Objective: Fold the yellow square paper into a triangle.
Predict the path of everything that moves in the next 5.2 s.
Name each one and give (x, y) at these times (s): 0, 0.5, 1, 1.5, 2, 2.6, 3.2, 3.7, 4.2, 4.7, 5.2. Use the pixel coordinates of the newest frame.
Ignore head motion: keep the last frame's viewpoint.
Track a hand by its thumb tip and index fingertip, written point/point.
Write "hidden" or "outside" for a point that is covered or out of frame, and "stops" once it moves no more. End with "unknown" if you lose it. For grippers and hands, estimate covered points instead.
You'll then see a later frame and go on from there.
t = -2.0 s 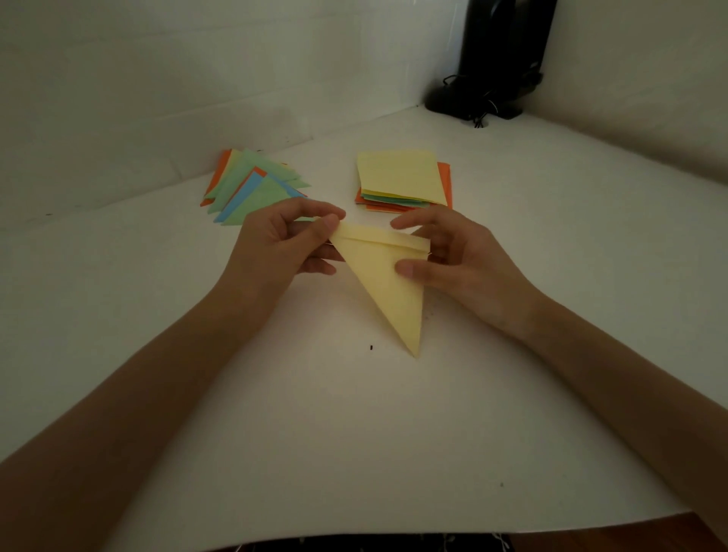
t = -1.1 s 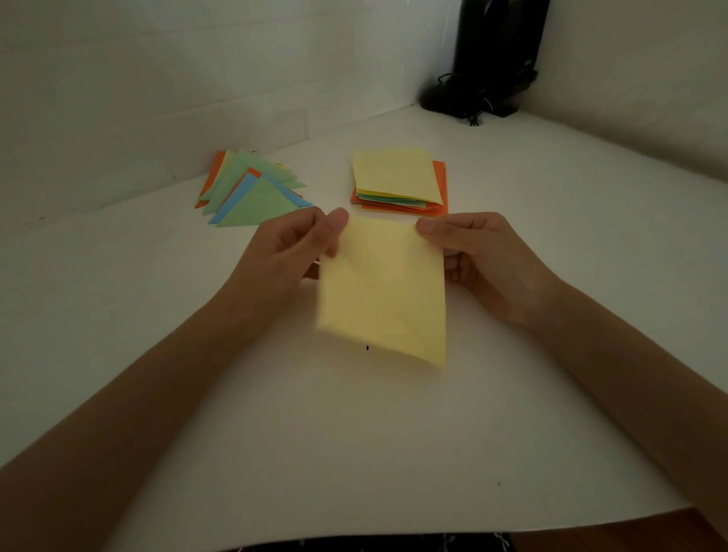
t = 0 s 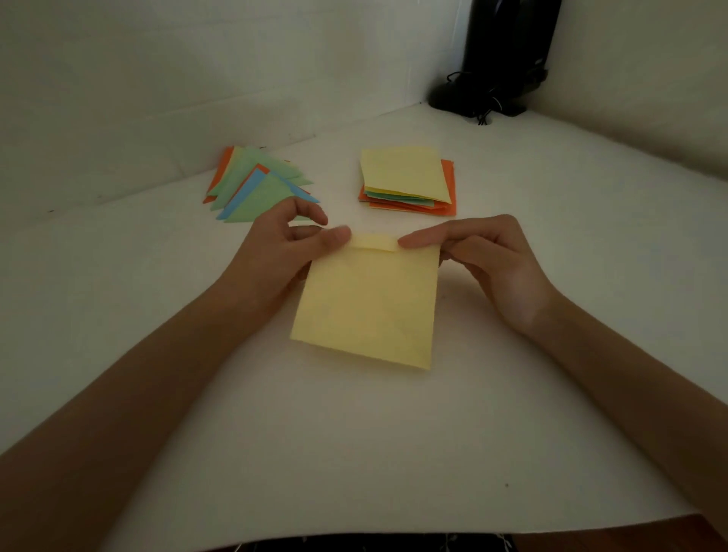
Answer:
yellow paper sheet: (371, 299) (382, 297) (371, 289) (366, 234) (402, 239) (397, 264) (402, 259) (400, 261) (404, 265) (418, 267) (410, 262)
left hand: (348, 225)/(330, 225) (350, 235)/(353, 234) (338, 223)/(339, 225) (303, 216)/(310, 211) (334, 223)/(341, 222) (353, 255)/(355, 254) (379, 306)/(360, 288) (378, 306)/(361, 283) (387, 312)/(369, 297) (379, 289)/(371, 285) (379, 260)/(354, 254)
right hand: (450, 245)/(403, 241) (424, 240)/(416, 245) (420, 236)/(412, 241) (381, 302)/(374, 233) (433, 214)/(430, 248) (417, 234)/(439, 247) (408, 263)/(444, 241) (431, 276)/(394, 265) (490, 303)/(443, 284) (464, 228)/(422, 222) (420, 190)/(411, 195)

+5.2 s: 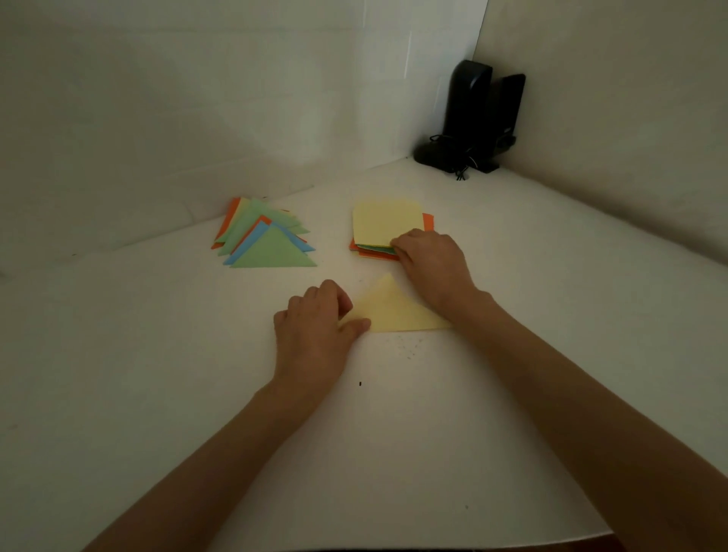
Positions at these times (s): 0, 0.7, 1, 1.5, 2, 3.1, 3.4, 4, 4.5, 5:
yellow paper sheet: (392, 310) (252, 235) (261, 242) stops
yellow paper sheet: (388, 221) (353, 273) (357, 284) (349, 269) (360, 279) (352, 337) (354, 336) (346, 305) stops
left hand: (366, 306)/(345, 301) (292, 244)/(289, 248) (328, 272)/(293, 241) (331, 269)/(334, 259) (336, 281)/(346, 261) (362, 301)/(364, 292) (366, 299)/(376, 292) (338, 273)/(341, 262) stops
right hand: (403, 243)/(396, 245) (381, 294)/(380, 287) (387, 307)/(383, 304) (401, 292)/(396, 286) (397, 277)/(401, 287) (379, 297)/(382, 307) (379, 294)/(384, 304) (398, 282)/(391, 266) (401, 280)/(396, 276) (398, 281)/(399, 286)

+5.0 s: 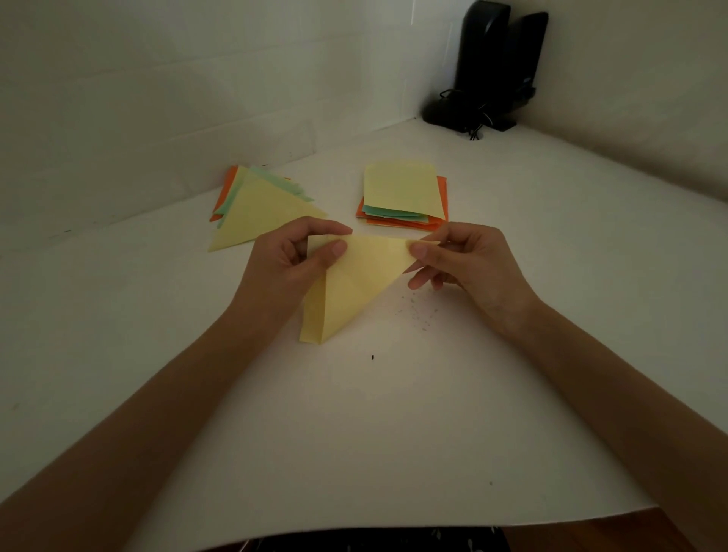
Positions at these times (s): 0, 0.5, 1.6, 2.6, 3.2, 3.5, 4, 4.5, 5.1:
yellow paper sheet: (351, 275) (345, 274) (358, 199) (396, 247) (395, 311) (383, 312) (374, 316) (379, 329) (374, 326)
left hand: (343, 242)/(351, 232) (337, 238)/(341, 225) (373, 222)/(387, 222) (313, 191)/(342, 204) (387, 245)/(393, 269) (385, 242)/(395, 250) (389, 242)/(393, 251) (401, 261)/(396, 266) (390, 256)/(388, 261)
right hand: (410, 247)/(411, 252) (413, 241)/(410, 257) (390, 262)/(393, 277) (404, 246)/(397, 236) (406, 243)/(408, 238) (404, 252)/(401, 243) (403, 252)/(396, 249) (398, 256)/(396, 270) (392, 258)/(392, 266)

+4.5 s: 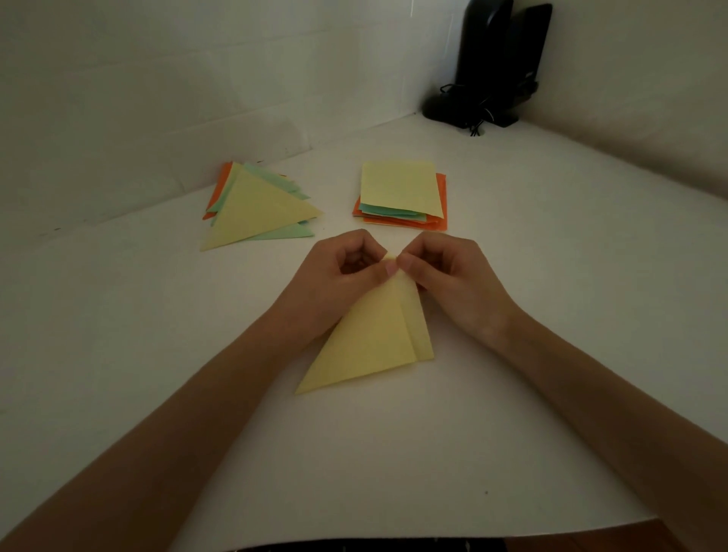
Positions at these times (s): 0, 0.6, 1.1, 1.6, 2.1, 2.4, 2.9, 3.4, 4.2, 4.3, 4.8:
yellow paper sheet: (374, 331) (369, 328) (400, 284) (401, 276) (426, 322) (413, 291) (375, 277) (395, 281) (402, 283) (407, 282) (386, 282)
left hand: (397, 262)/(392, 267) (386, 257)/(384, 262) (356, 240)/(355, 238) (329, 238)/(346, 239) (385, 271)/(386, 264) (366, 250)/(375, 245) (330, 226)/(344, 229) (356, 256)/(356, 230) (370, 229)/(393, 230) (369, 229)/(397, 226) (360, 240)/(341, 238)
right hand: (395, 257)/(392, 271) (388, 259)/(388, 267) (402, 251)/(408, 244) (420, 255)/(398, 245) (390, 263)/(391, 267) (398, 248)/(397, 249) (398, 265)/(389, 235) (420, 234)/(412, 245) (418, 235)/(412, 241) (420, 231)/(414, 238) (431, 224)/(422, 228)

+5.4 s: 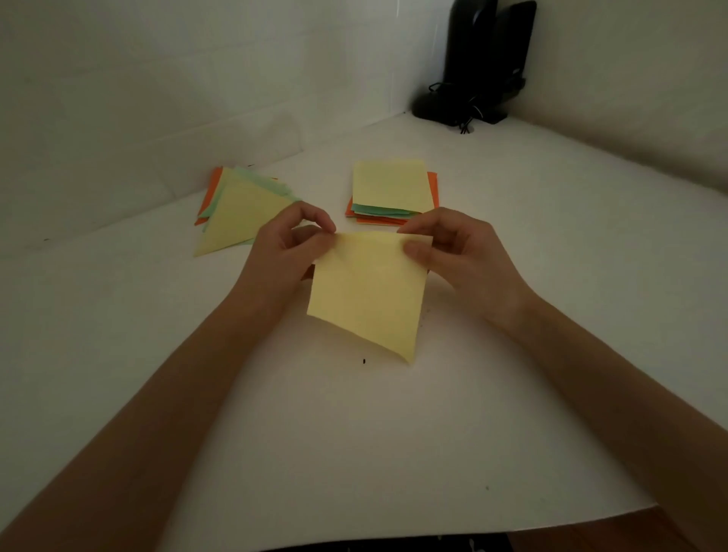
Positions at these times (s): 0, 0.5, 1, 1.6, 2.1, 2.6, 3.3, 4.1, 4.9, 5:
yellow paper sheet: (372, 287) (389, 310) (382, 288) (416, 276) (404, 269) (379, 194) (396, 217) (388, 253) (263, 206) (265, 208)
left hand: (331, 239)/(334, 233) (358, 259)/(358, 252) (337, 244)/(345, 240) (348, 264)/(349, 254) (354, 261)/(358, 256) (343, 219)/(340, 236) (363, 237)/(362, 261) (353, 232)/(329, 269) (227, 222)/(228, 204) (219, 231)/(233, 211)
right hand: (407, 244)/(401, 235) (403, 247)/(397, 255) (409, 242)/(407, 242) (416, 240)/(404, 215) (403, 229)/(401, 239) (448, 192)/(432, 212) (451, 203)/(442, 211) (412, 229)/(413, 240) (383, 202)/(381, 195) (386, 200)/(385, 210)

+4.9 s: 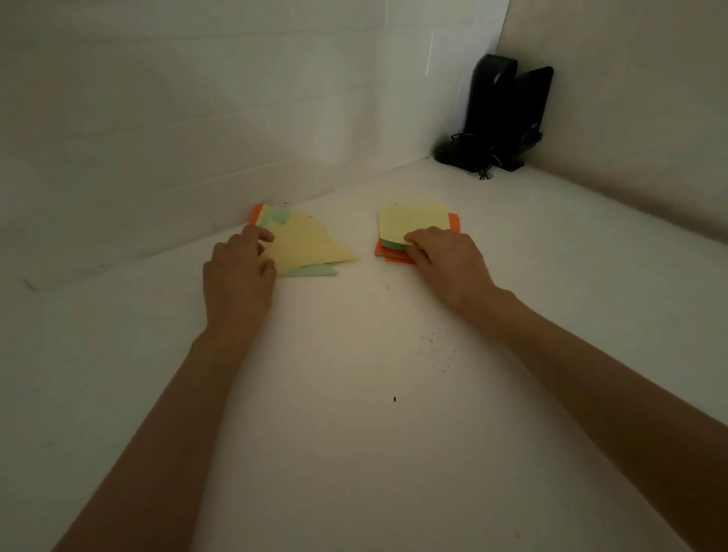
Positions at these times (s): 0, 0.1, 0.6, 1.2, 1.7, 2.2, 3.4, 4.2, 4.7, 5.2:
yellow paper sheet: (413, 222) (411, 223) (378, 269) (403, 276) (392, 321) (396, 329) (389, 296) (400, 307) (399, 351) (395, 333)
left hand: (266, 257)/(268, 240) (258, 265)/(272, 246) (348, 231)/(377, 251) (375, 276)/(382, 264) (385, 271)/(398, 263) (406, 297)/(417, 287) (381, 262)/(389, 255) (386, 275)/(398, 262) (400, 300)/(395, 301) (392, 270)/(394, 280)
right hand: (410, 244)/(407, 236) (414, 242)/(411, 250) (421, 281)/(406, 262) (434, 276)/(437, 286) (422, 297)/(428, 306) (419, 297)/(425, 306) (442, 274)/(436, 267) (449, 267)/(442, 268) (441, 277)/(437, 284) (405, 321)/(404, 310)

